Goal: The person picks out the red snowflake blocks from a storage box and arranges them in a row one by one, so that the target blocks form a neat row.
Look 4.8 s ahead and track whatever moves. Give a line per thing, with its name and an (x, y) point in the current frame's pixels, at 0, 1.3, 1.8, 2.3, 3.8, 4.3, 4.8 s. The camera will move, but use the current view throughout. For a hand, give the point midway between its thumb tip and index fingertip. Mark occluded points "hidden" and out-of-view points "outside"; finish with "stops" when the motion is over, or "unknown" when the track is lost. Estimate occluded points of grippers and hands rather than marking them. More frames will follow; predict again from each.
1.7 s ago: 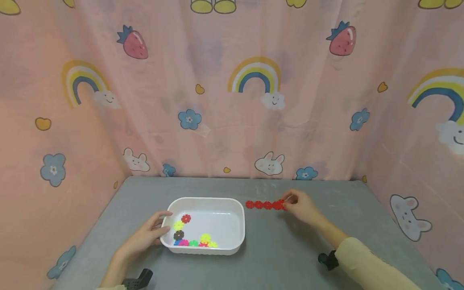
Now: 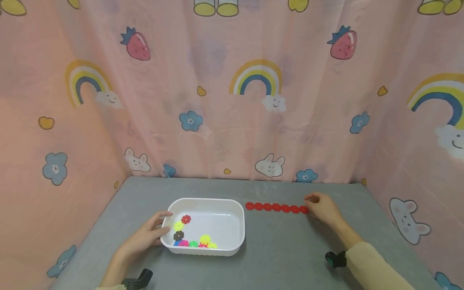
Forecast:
right hand: (311, 200) (257, 198) (234, 201) (215, 204) (193, 220) stops

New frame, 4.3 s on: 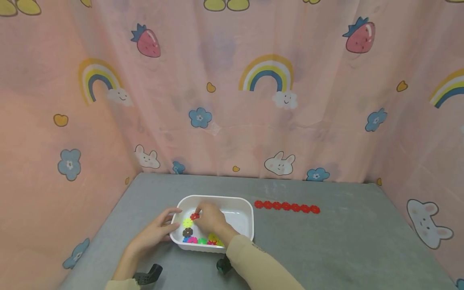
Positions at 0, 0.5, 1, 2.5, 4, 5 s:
red snowflake block: (195, 216) (196, 219) (197, 220) (217, 214) (308, 208) (325, 210)
right hand: (203, 218) (204, 220) (205, 221) (226, 212) (315, 204) (334, 206)

